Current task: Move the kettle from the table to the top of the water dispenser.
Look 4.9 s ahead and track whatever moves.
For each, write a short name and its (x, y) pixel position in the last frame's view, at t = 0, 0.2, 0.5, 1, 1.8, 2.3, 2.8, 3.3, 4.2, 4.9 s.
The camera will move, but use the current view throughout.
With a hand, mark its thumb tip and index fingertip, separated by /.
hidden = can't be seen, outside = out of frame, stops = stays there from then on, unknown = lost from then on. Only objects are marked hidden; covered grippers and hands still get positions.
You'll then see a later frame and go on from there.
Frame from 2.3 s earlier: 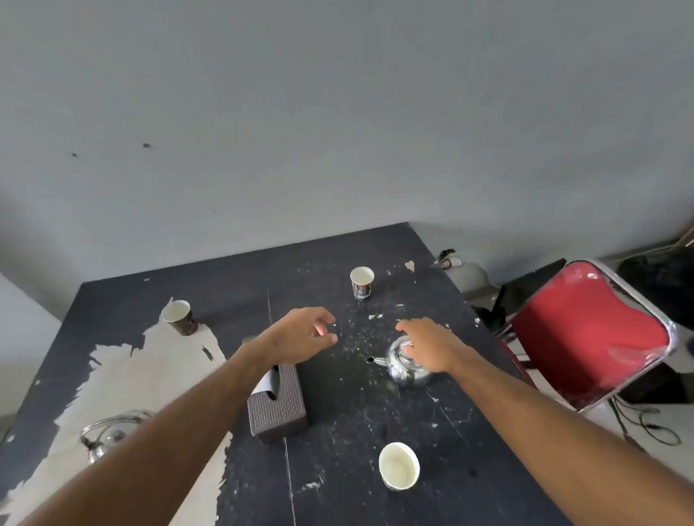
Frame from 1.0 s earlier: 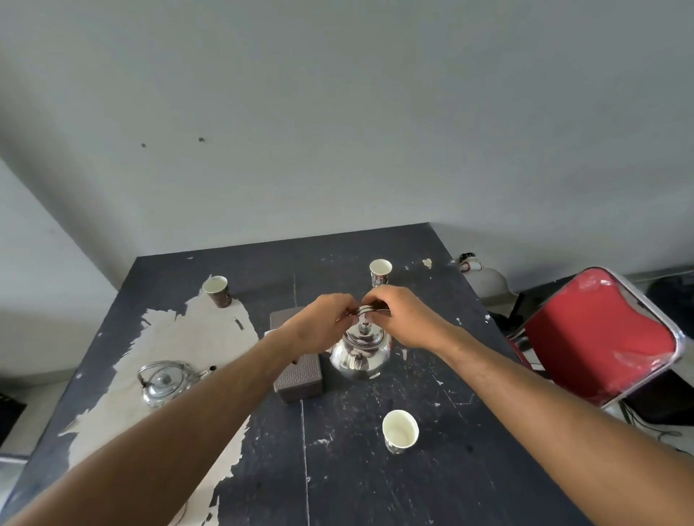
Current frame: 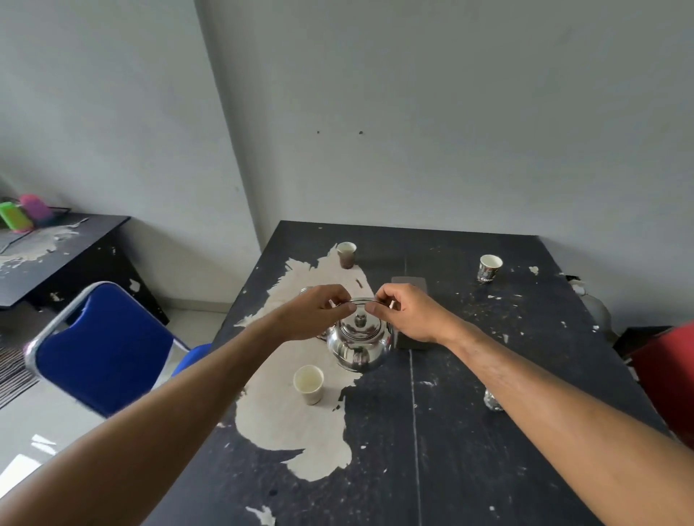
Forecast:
steel kettle with strainer: (360, 343) (269, 367) (135, 397) outside outside outside outside outside outside outside
round steel kettle lid: (360, 325) (277, 345) (153, 373) outside outside outside outside outside outside outside
left hand: (353, 305)/(350, 309) (272, 324)/(271, 329) (144, 352)/(149, 355) outside outside outside outside outside outside outside
right hand: (364, 306)/(371, 311) (284, 323)/(295, 327) (159, 347)/(175, 351) outside outside outside outside outside outside outside

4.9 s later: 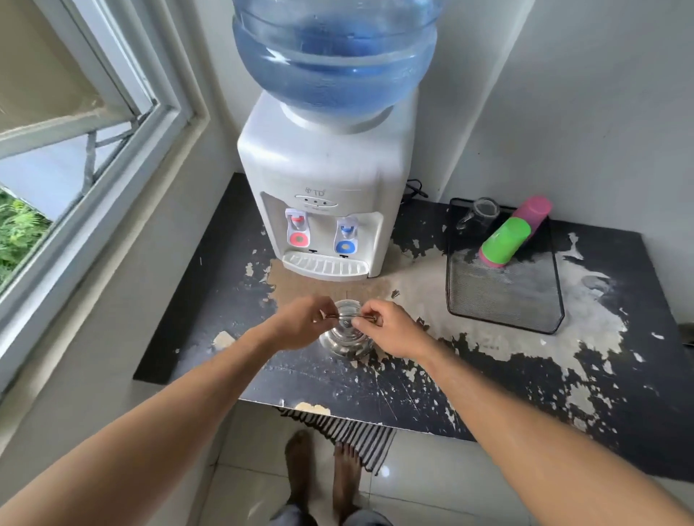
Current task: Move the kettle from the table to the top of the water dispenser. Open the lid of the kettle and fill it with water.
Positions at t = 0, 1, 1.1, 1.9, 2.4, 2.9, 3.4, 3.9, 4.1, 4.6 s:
left hand: (335, 320)/(334, 319) (336, 303)/(334, 303) (337, 300)/(336, 299) (353, 352)/(353, 301) (355, 351)/(352, 299) (354, 352)/(350, 298) (350, 362)/(342, 297) (349, 364)/(340, 297) (348, 365)/(341, 293) (362, 353)/(333, 292)
right hand: (354, 320)/(358, 320) (360, 300)/(359, 289) (355, 304)/(360, 286) (349, 326)/(352, 318) (351, 321)/(353, 318) (344, 325)/(354, 317) (342, 314)/(354, 319) (345, 309)/(353, 319) (348, 308)/(355, 317) (347, 322)/(357, 315)

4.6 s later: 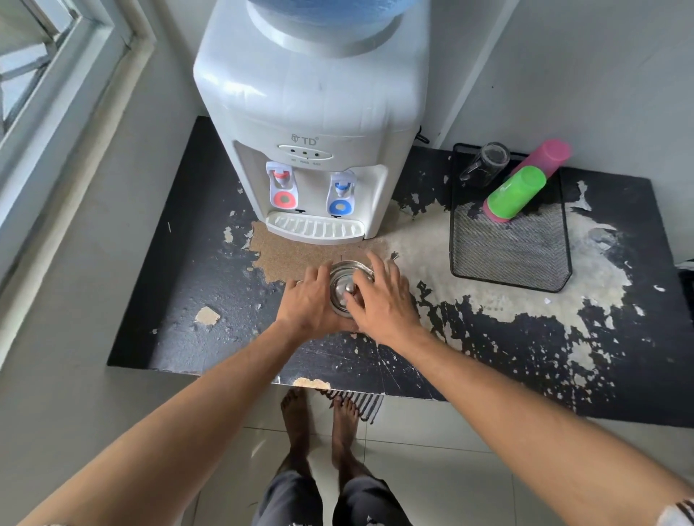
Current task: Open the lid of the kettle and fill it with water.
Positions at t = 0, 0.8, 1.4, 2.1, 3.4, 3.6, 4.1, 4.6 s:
steel kettle with strainer: (347, 293) (368, 307) (369, 308) (373, 310) (373, 302) (371, 302) (345, 256) (336, 239)
round steel kettle lid: (348, 289) (373, 297) (375, 299) (385, 291) (422, 294) stops
left hand: (365, 326)/(329, 259) (364, 303)/(356, 281) (364, 311)/(354, 285) (361, 314)/(355, 286) (365, 298)/(350, 282) (362, 297)/(353, 292) (337, 259)/(336, 271) (326, 236)/(331, 252)
right hand: (347, 293)/(358, 283) (362, 294)/(381, 270) (369, 288)/(377, 266) (386, 273)/(381, 268) (419, 294)/(423, 288) (401, 285)/(406, 291) (364, 240)/(369, 237) (361, 216)/(366, 228)

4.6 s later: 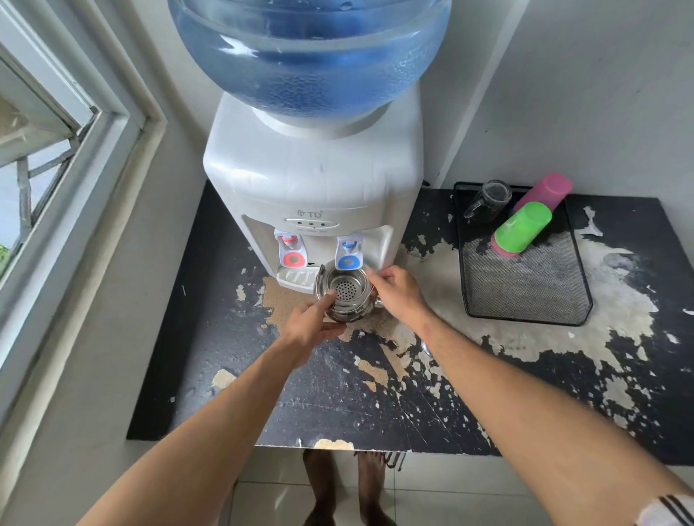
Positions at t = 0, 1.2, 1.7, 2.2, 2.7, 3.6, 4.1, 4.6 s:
blue dispenser tap: (349, 255) (347, 264) (357, 263) (361, 260) stops
left hand: (335, 292)/(342, 306) (333, 292)/(341, 301) (330, 296)/(343, 303) (322, 289)/(335, 298) (328, 281)/(336, 296) stops
right hand: (369, 270)/(374, 279) (359, 259)/(368, 280) (368, 253)/(384, 276) (370, 248)/(388, 273) (372, 250)/(391, 272) (375, 244)/(391, 270) (374, 247)/(392, 271) (375, 250)/(392, 271)

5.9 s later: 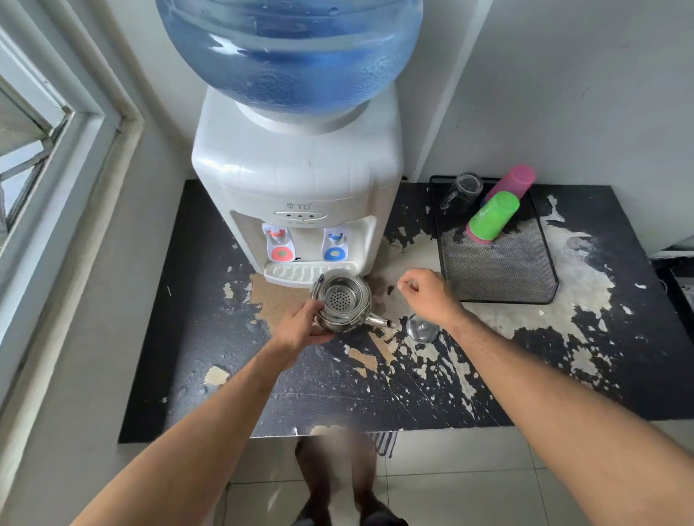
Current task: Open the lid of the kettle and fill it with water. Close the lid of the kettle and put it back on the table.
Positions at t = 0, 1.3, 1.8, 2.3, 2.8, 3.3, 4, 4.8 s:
steel kettle with strainer: (343, 303) (358, 329) (355, 329) (358, 327) (358, 325) (359, 325) (351, 326) (357, 326)
round steel kettle lid: (423, 329) (361, 308) (356, 319) stops
left hand: (321, 304)/(329, 310) (338, 330)/(343, 332) (347, 326)/(349, 333) (349, 327)/(342, 323) (350, 329)/(338, 315) (352, 329)/(336, 315) (320, 331)/(334, 328) (328, 332)/(335, 329)
right hand: (402, 285)/(398, 290) (364, 311)/(366, 309) (360, 318)/(360, 319) (374, 305)/(374, 297) (372, 315)/(375, 301) (370, 313)/(376, 302) (346, 367)/(355, 323) (368, 314)/(367, 304)

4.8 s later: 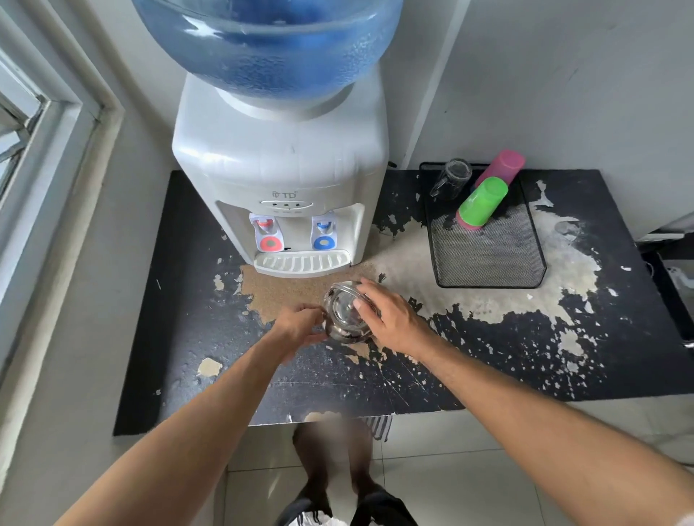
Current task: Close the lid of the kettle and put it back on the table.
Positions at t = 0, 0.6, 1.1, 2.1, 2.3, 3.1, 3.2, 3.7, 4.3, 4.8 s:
steel kettle with strainer: (348, 314) (354, 321) (397, 321) outside outside outside outside outside outside outside
round steel kettle lid: (349, 308) (356, 314) (401, 314) outside outside outside outside outside outside outside
left hand: (319, 321)/(326, 318) (362, 296)/(357, 302) (411, 305)/(417, 313) outside outside outside outside outside outside outside
right hand: (359, 302)/(357, 293) (367, 307)/(369, 290) (427, 281)/(417, 295) outside outside outside outside outside outside outside

